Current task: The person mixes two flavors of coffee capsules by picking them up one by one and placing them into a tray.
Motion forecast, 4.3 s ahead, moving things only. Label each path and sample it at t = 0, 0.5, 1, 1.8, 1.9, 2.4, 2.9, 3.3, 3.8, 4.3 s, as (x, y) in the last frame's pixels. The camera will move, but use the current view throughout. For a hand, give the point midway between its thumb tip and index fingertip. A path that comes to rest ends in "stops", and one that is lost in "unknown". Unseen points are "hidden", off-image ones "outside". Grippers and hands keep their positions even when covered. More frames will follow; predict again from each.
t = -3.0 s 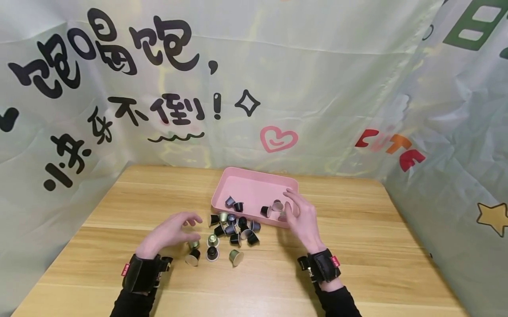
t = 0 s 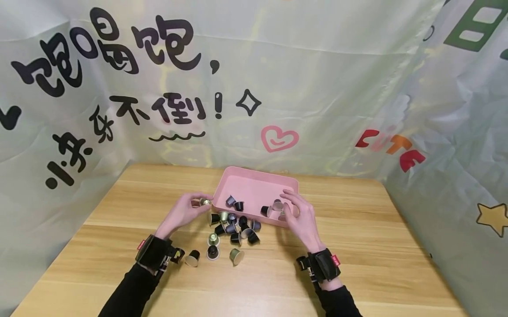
metallic green coffee capsule: (204, 202) (215, 188) (227, 183) (235, 192) stops
left hand: (214, 205) (225, 192) (238, 185) (242, 191) (242, 193) (243, 190) (229, 200) (218, 216) (203, 250) (195, 266)
right hand: (287, 201) (286, 202) (284, 203) (279, 209) (279, 210) (280, 212) (277, 222) (285, 222) (295, 220) (298, 221)

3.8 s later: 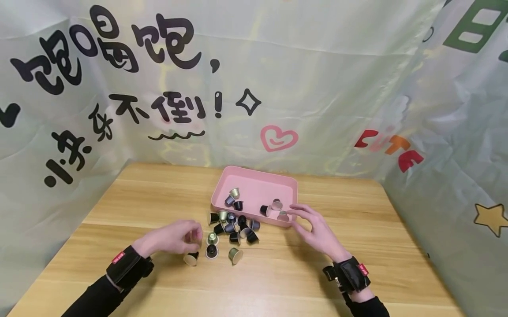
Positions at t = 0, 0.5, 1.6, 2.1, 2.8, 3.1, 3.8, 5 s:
black coffee capsule: (191, 258) (192, 256) (195, 255) (196, 252) (200, 235) (204, 223) (215, 198) (220, 199)
left hand: (202, 249) (195, 265) (203, 261) (203, 262) (209, 239) (213, 226) (224, 199) (219, 195)

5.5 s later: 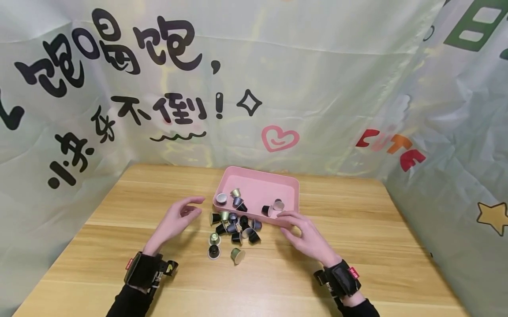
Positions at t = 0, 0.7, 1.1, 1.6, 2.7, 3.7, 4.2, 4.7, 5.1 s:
black coffee capsule: (254, 238) (254, 238) (253, 236) (253, 234) (259, 240) (262, 231) (263, 215) (258, 199) (254, 188)
right hand: (283, 227) (262, 235) (257, 236) (254, 238) (258, 244) (262, 234) (263, 217) (259, 202) (258, 194)

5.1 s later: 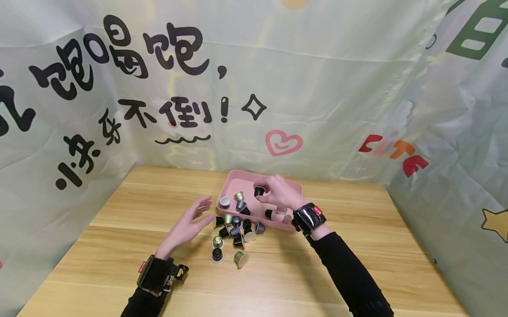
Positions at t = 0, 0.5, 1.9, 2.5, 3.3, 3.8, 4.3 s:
black coffee capsule: (259, 191) (259, 196) (251, 205) stops
right hand: (262, 197) (263, 201) (258, 197) (267, 207) (280, 212) stops

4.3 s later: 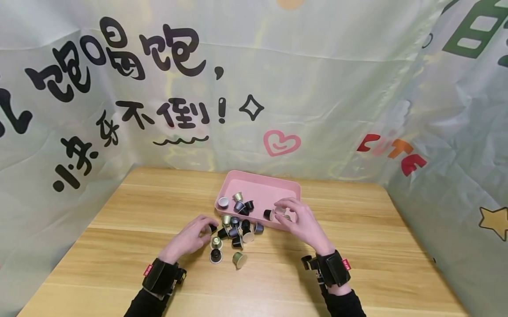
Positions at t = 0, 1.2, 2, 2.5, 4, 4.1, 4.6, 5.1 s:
black coffee capsule: (212, 229) (207, 233) (208, 217) (216, 205) (236, 190) stops
left hand: (217, 234) (213, 238) (218, 221) (227, 210) (235, 191) (235, 195) (231, 215) (231, 218)
right hand: (279, 212) (280, 212) (279, 212) (280, 212) (276, 216) (273, 218) (264, 227) (260, 230)

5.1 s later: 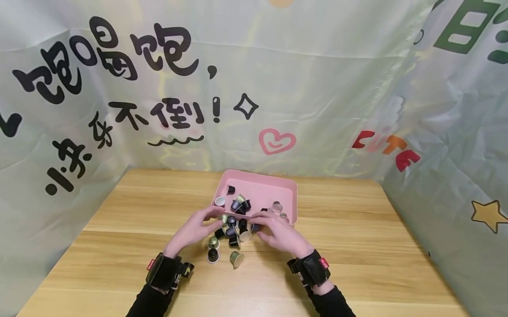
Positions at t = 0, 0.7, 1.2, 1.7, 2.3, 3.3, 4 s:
blue-gray coffee capsule: (256, 228) (255, 230) (257, 230) (257, 232) (261, 235) (263, 237) (262, 227)
right hand: (257, 229) (254, 235) (256, 237) (258, 237) (263, 240) (263, 243) (261, 232)

